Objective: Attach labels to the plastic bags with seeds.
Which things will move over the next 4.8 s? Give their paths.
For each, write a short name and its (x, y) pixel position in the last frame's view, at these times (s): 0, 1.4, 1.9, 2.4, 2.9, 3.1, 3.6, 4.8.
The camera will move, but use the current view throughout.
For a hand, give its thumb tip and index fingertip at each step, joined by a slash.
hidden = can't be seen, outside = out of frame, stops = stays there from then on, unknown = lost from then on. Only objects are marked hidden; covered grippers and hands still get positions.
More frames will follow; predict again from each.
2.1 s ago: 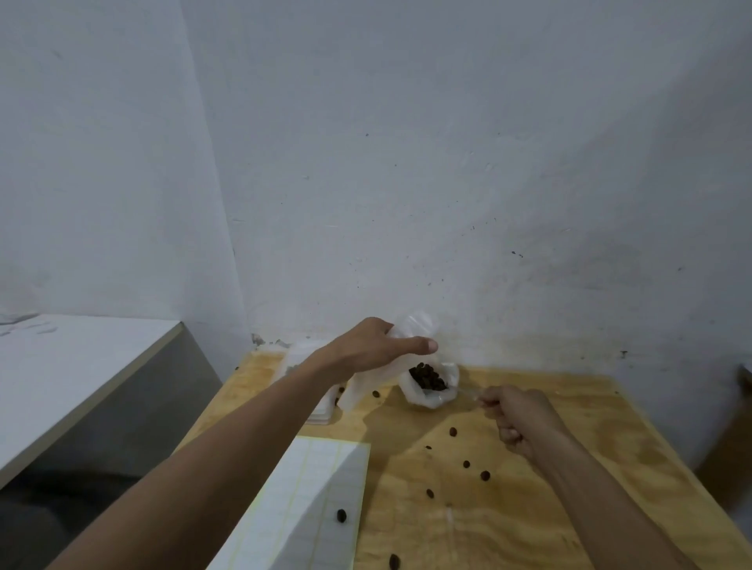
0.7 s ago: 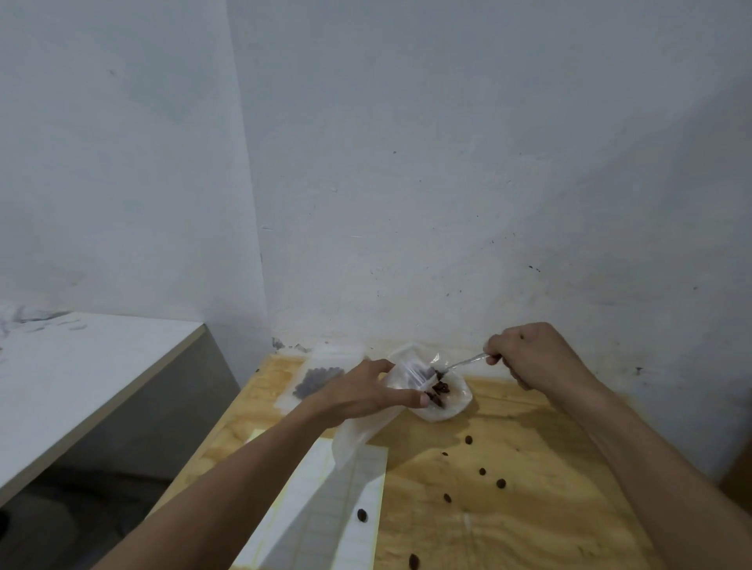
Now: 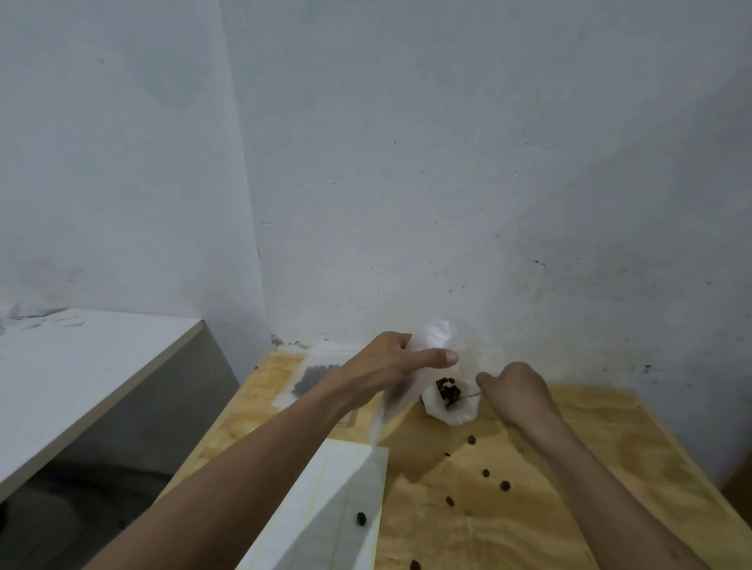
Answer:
metal spoon: (472, 395) (486, 370) (484, 373) (480, 389) (477, 403) (491, 392) (478, 362) (483, 422)
clear zip bag of seeds: (402, 394) (377, 424) (381, 417) (426, 388) (383, 393) (374, 407) (379, 418) (396, 392)
left hand: (451, 355)/(419, 373) (438, 399)/(404, 361) (434, 389)/(413, 371) (480, 367)/(440, 362) (432, 368)/(410, 369) (422, 385)/(408, 371) (435, 398)/(411, 365) (445, 370)/(420, 370)
right hand: (487, 379)/(503, 391) (510, 359)/(514, 377) (500, 357)/(507, 378) (507, 398)/(507, 416) (501, 409)/(492, 420) (518, 399)/(514, 408) (502, 352)/(506, 371) (504, 430)/(495, 441)

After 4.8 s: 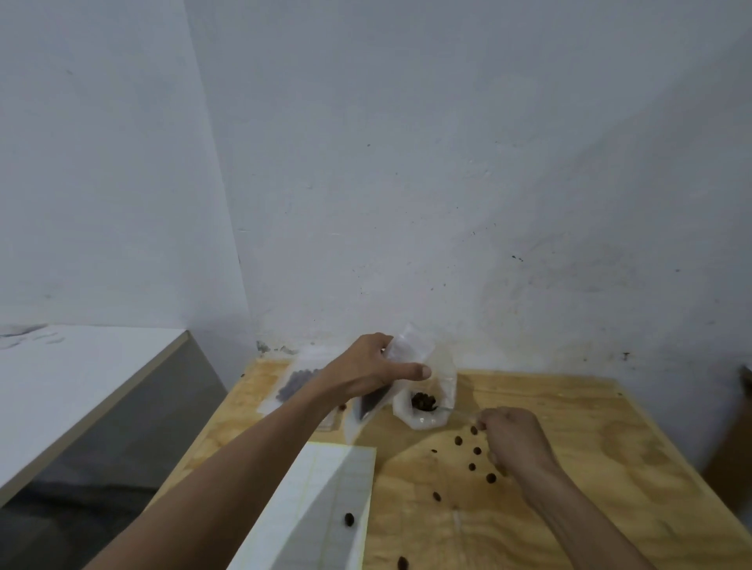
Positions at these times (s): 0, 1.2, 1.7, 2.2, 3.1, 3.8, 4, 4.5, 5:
metal spoon: (466, 416) (454, 357) (463, 393) (471, 421) (446, 414) (469, 391) (483, 368) (469, 351) (499, 370)
clear zip bag of seeds: (380, 391) (371, 419) (373, 388) (419, 371) (391, 408) (366, 401) (367, 403) (386, 412) (383, 408)
open crumpled plastic bag: (425, 398) (425, 398) (425, 398) (438, 401) (434, 384) (420, 366) (426, 363) (444, 377) (431, 370)
left hand: (426, 367)/(402, 369) (422, 401)/(399, 392) (424, 360)/(412, 360) (473, 352)/(437, 354) (441, 380)/(415, 390) (414, 381)/(406, 376) (412, 386)/(405, 373) (440, 400)/(428, 373) (432, 386)/(420, 365)
right hand: (487, 423)/(479, 434) (472, 339)/(476, 363) (480, 389)/(482, 400) (490, 431)/(484, 434) (464, 415)/(466, 430) (495, 392)/(495, 401) (508, 364)/(512, 377) (481, 332)/(491, 351) (516, 355)/(520, 373)

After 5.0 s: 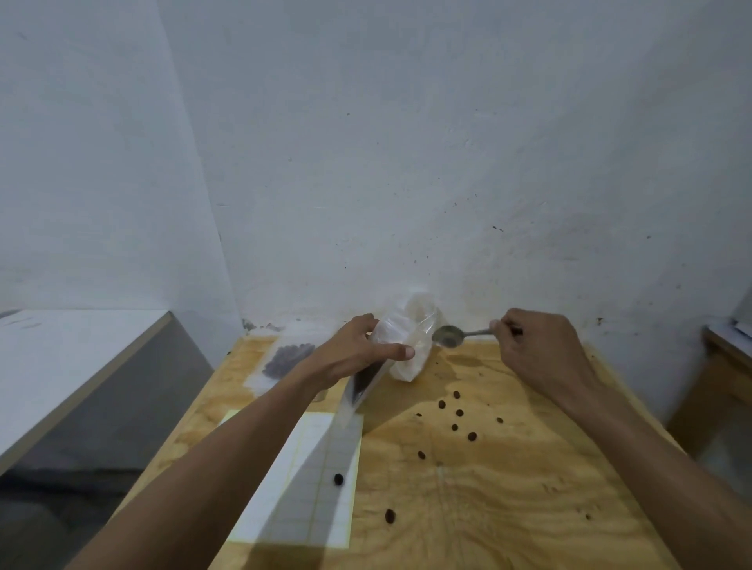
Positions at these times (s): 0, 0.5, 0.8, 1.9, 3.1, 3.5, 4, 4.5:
metal spoon: (479, 334) (550, 386) (553, 401) hidden (544, 400) stops
clear zip bag of seeds: (369, 375) (434, 342) (445, 338) (404, 361) (396, 371) (379, 358) (276, 341) (198, 360)
left hand: (416, 351)/(404, 334) (465, 304)/(460, 315) (453, 286)/(457, 293) (390, 303)/(392, 309) (384, 302)/(387, 315) (364, 291)/(366, 301) (241, 296)/(245, 302) (150, 321)/(156, 324)
right hand: (495, 320)/(499, 337) (554, 398)/(552, 387) (558, 423)/(560, 405) (422, 304)/(427, 304) (426, 318)/(435, 335) (409, 307)/(417, 327) (322, 357)/(322, 361) (258, 414)/(259, 431)

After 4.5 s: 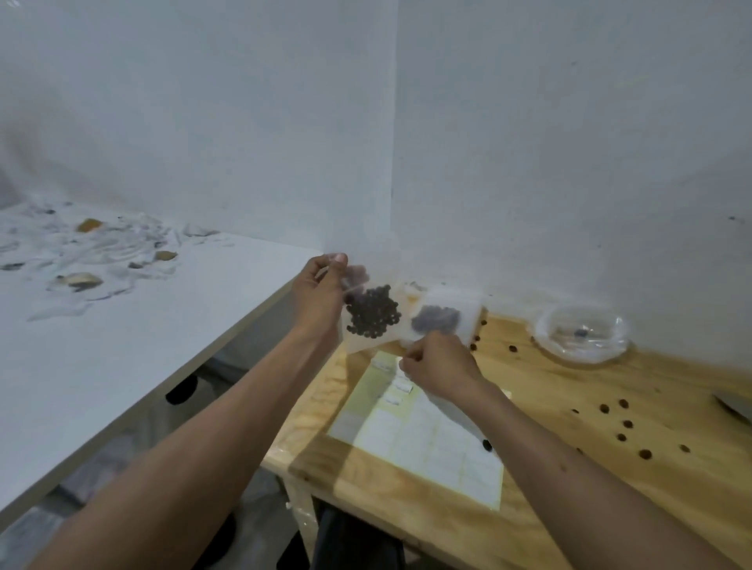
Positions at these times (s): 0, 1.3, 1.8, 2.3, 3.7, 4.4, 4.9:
clear zip bag of seeds: (372, 301) (450, 324) (466, 322) (483, 325) outside outside outside
small white label: hidden (448, 284) (466, 286) (487, 288) outside outside outside
left hand: (343, 257)/(344, 261) (436, 269)/(432, 271) (462, 284)/(452, 279) (481, 290)/(472, 282) outside outside (529, 271)/(522, 260)
right hand: (411, 363)/(410, 379) (458, 278)/(463, 288) (471, 277)/(474, 286) (493, 283)/(492, 291) outside outside (596, 290)/(585, 288)

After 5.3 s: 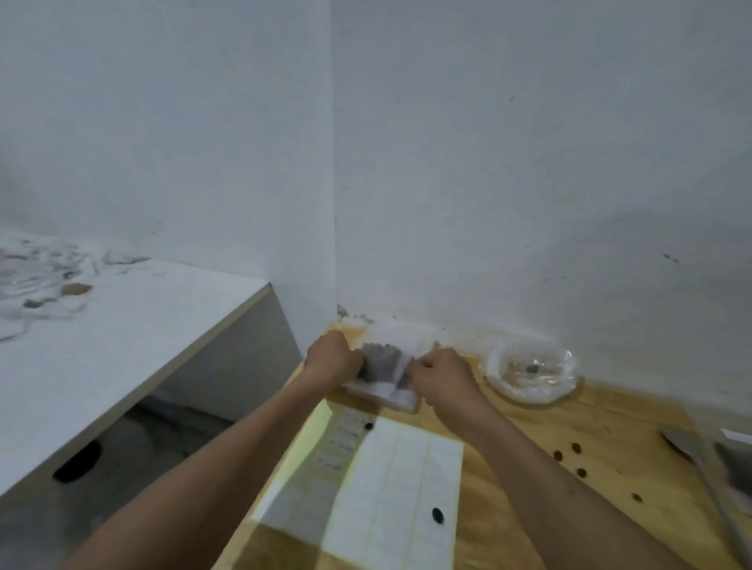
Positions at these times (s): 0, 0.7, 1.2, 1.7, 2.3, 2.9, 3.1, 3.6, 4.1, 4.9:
clear zip bag of seeds: (381, 358) (338, 332) (340, 339) (336, 348) (414, 354) (439, 361) (444, 365) (498, 368) (716, 414) outside
small white label: hidden (353, 430) (353, 430) (360, 370) (411, 317) (436, 318) (440, 322) (505, 324) (718, 376) outside
left hand: (355, 355)/(345, 365) (312, 317)/(313, 317) (314, 327)/(315, 325) (305, 323)/(316, 318) (401, 301)/(403, 312) (426, 309)/(432, 327) (429, 315)/(433, 332) (482, 313)/(487, 332) (690, 443)/(653, 379) outside/(727, 472)
right hand: (415, 369)/(425, 384) (381, 401)/(381, 420) (377, 416)/(378, 417) (381, 364)/(378, 370) (422, 308)/(432, 306) (442, 310)/(451, 332) (446, 315)/(450, 336) (517, 317)/(507, 329) (744, 417)/outside outside

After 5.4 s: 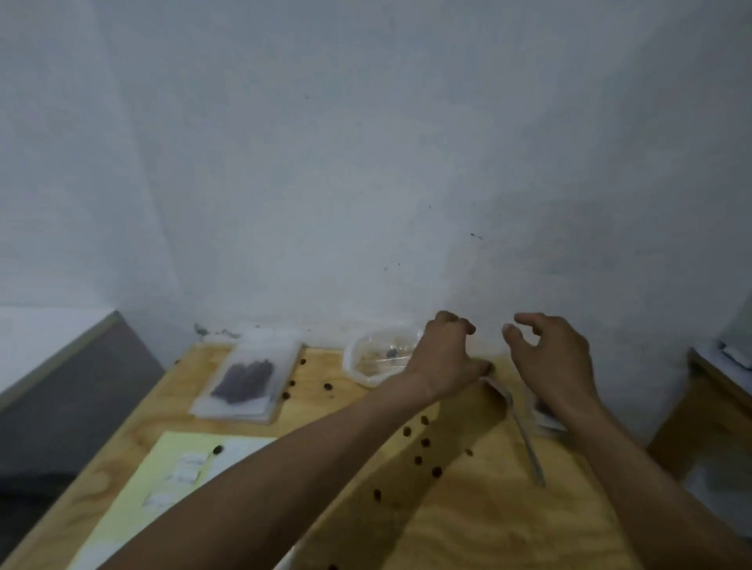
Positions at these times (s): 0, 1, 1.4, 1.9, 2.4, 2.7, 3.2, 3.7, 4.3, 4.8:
clear zip bag of seeds: (247, 378) (229, 359) (142, 372) (140, 386) (212, 389) (224, 386) (247, 389) (273, 389) (455, 355) (567, 397)
small white label: (184, 475) (184, 475) (184, 475) (177, 461) (195, 351) (223, 345) (239, 344) (269, 342) (449, 318) (561, 370)
left hand: (491, 364)/(469, 325) (195, 327)/(199, 348) (103, 339)/(116, 352) (101, 349)/(119, 360) (173, 342)/(193, 348) (211, 341)/(216, 347) (226, 342)/(234, 350) (255, 343)/(259, 350) (431, 366)/(405, 330) (565, 409)/(545, 401)
right hand: (507, 326)/(515, 317) (254, 364)/(255, 362) (197, 436)/(201, 459) (204, 446)/(202, 461) (207, 344)/(209, 343) (231, 335)/(230, 339) (232, 336)/(255, 338) (275, 331)/(274, 338) (472, 344)/(487, 330) (585, 392)/(595, 392)

